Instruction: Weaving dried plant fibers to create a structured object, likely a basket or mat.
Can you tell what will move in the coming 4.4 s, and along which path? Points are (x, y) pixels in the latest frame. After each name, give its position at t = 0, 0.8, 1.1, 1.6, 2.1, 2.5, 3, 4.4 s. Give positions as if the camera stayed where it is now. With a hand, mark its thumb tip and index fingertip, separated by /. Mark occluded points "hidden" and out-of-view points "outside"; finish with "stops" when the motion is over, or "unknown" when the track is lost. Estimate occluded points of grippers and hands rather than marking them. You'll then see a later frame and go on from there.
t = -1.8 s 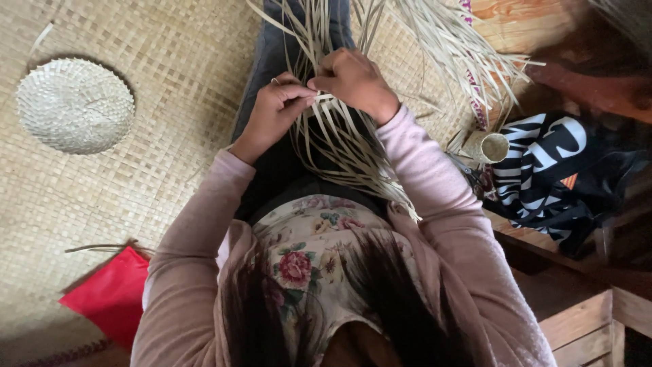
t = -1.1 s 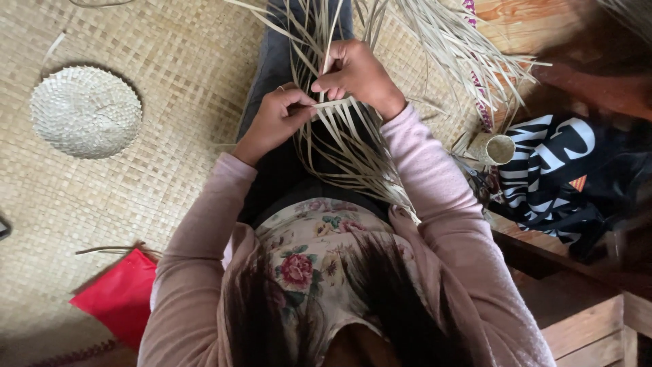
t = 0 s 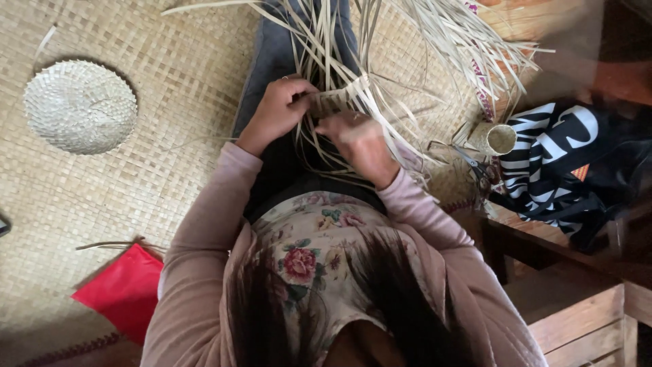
partly woven bunch of dried plant strips: (336, 97) (346, 105) (346, 105) (346, 105) (345, 106) (345, 107) (340, 106) (352, 102)
left hand: (311, 98)/(318, 97) (333, 104)/(336, 109) (337, 102)/(335, 109) (333, 107)/(331, 106) (335, 112)/(333, 109) (335, 115)/(335, 108) (331, 100)/(330, 107) (346, 104)/(341, 102)
right hand: (323, 125)/(325, 127) (360, 113)/(361, 114) (348, 120)/(352, 123) (351, 79)/(345, 73) (342, 87)/(353, 95) (332, 83)/(329, 80) (339, 133)/(340, 132) (365, 72)/(363, 70)

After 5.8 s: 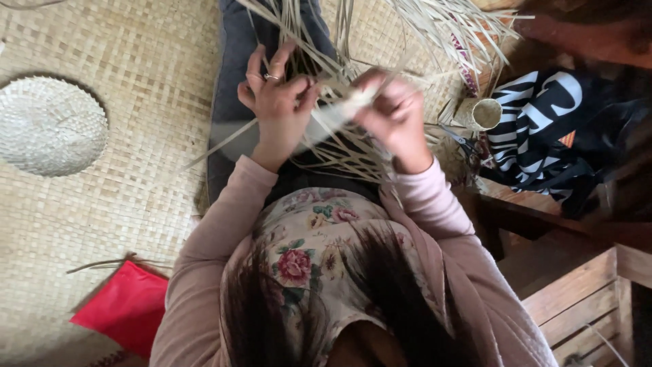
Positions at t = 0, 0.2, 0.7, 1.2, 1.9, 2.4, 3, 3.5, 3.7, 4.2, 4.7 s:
partly woven bunch of dried plant strips: (329, 90) (331, 91) (336, 93) (334, 98) (339, 91) (344, 89) (352, 89) (354, 87) (349, 94) (342, 100) (328, 95)
left hand: (315, 83)/(304, 94) (327, 91)/(316, 95) (332, 91)/(318, 99) (326, 94)/(319, 106) (336, 98)/(324, 105) (336, 87)/(333, 92) (347, 101)/(357, 100) (337, 89)/(330, 84) (349, 60)/(327, 53) (355, 35)/(349, 13) outside
right hand: (344, 111)/(353, 95) (331, 104)/(341, 93) (337, 102)/(335, 107) (333, 114)/(330, 112) (352, 94)/(337, 83) (367, 80)/(350, 72) (359, 79)/(343, 71) (406, 22)/(404, 24) (353, 44)/(352, 22) (369, 71)/outside (399, 134)/(436, 87)

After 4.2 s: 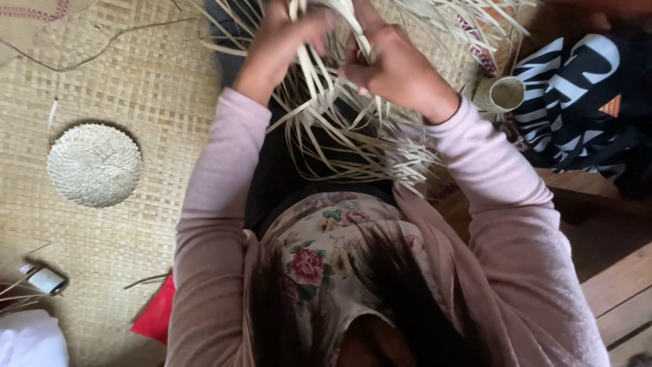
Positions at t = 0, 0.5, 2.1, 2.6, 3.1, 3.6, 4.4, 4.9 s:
partly woven bunch of dried plant strips: (327, 97) (321, 93) (327, 100) (334, 91) (329, 94) (332, 84) (330, 98) (325, 104)
left hand: (326, 30)/(318, 10) outside/(201, 15) (323, 96)/(309, 103) (327, 93)/(310, 105) (309, 126)/(301, 130) (318, 78)/(317, 76) (308, 116)/(290, 105) (317, 109)/(316, 105)
right hand: (347, 64)/outside (403, 119)/(434, 63) (348, 100)/(339, 101) (206, 166)/(194, 170) (379, 102)/(376, 103) (337, 110)/(329, 89) (337, 112)/(336, 91) (318, 90)/(324, 96)

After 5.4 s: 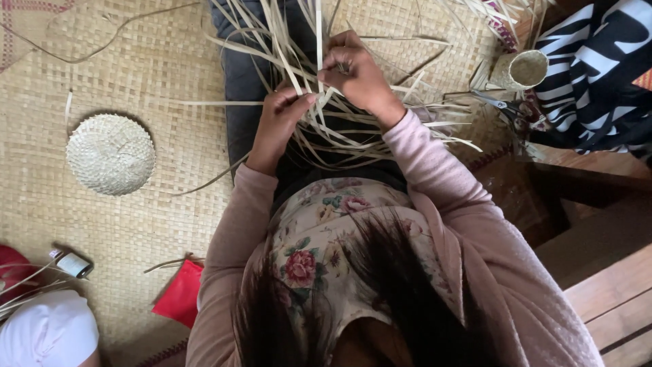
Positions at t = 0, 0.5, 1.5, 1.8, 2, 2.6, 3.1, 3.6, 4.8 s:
partly woven bunch of dried plant strips: (325, 94) (317, 95) (308, 101) (311, 107) (313, 103) (311, 104) (319, 103) (313, 101) (321, 106)
left hand: (314, 99)/(318, 98) (295, 87)/(289, 88) (300, 104)/(300, 107) (306, 111)/(308, 116) (307, 111)/(311, 118) (305, 106)/(308, 107) (312, 108)/(314, 111) (322, 106)/(317, 111) (312, 97)/(306, 115)
right hand: (321, 76)/(326, 78) (327, 69)/(333, 69) (346, 108)/(361, 81) (417, 59)/(416, 65) (322, 91)/(322, 94) (310, 134)/(312, 132) (319, 127)/(319, 121) (321, 101)/(320, 102) (350, 92)/(343, 101)

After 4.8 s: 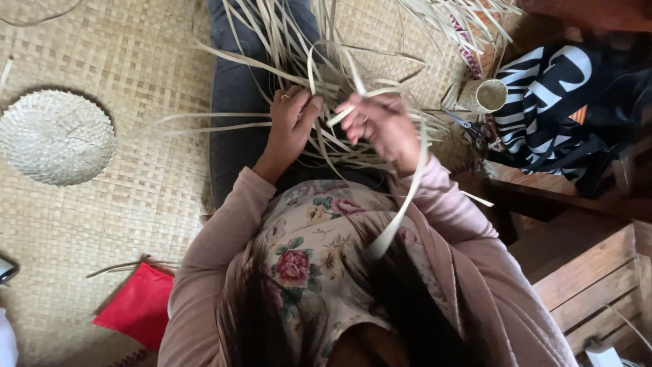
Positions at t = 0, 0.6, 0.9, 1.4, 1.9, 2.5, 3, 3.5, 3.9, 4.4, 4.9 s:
partly woven bunch of dried plant strips: (330, 108) (331, 111) (333, 106) (323, 96) (327, 102) (319, 98) (306, 104) (303, 110) (301, 114) (307, 103) (302, 99)
left hand: (321, 98)/(311, 115) (332, 111)/(319, 116) (325, 113)/(322, 110) (315, 93)/(313, 91) (323, 108)/(312, 108) (320, 98)/(314, 98) (314, 47)/(313, 65) outside (285, 95)/(286, 81) (260, 131)/(262, 132) (213, 55)/(211, 35)
right hand: (355, 99)/(346, 107) (330, 107)/(330, 112) (360, 69)/(364, 63) (326, 80)/(335, 79) outside (321, 107)/(319, 94) (301, 123)/(296, 98) (299, 118)/(300, 87) (300, 137)/(297, 90) (379, 111)/(362, 118) (358, 133)/(352, 111)

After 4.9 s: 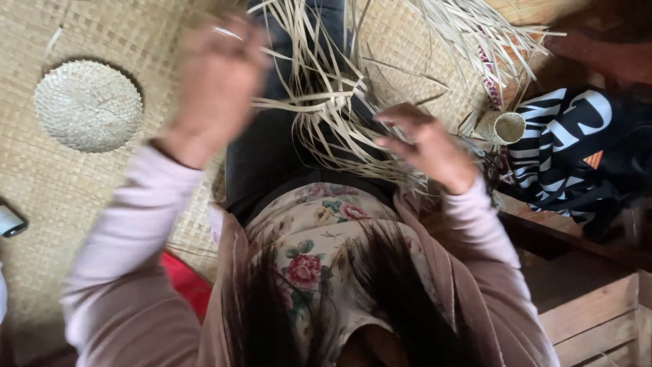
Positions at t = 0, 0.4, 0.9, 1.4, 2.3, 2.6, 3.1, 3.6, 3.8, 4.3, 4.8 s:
partly woven bunch of dried plant strips: (332, 101) (328, 99) (322, 102) (336, 104) (349, 109) (347, 114) (355, 116) stops
left hand: (256, 48)/(258, 29) (321, 86)/(315, 77) (308, 104)/(304, 107) (324, 104)/(323, 109) (341, 114)/(343, 108) (336, 106)/(341, 108) (341, 112)/(340, 119) (346, 115)/(345, 123) (352, 121)/(348, 125) (343, 120)/(343, 116) (347, 120)/(348, 115)
right hand: (380, 140)/(377, 119) (320, 153)/(325, 125) (318, 152)/(321, 125) (337, 118)/(342, 125) (338, 93)/(343, 95) (341, 123)/(346, 121) (387, 120)/(387, 122) (351, 130)/(351, 128) (359, 118)/(351, 115) (357, 103)/(353, 102) (348, 110)/(347, 100)

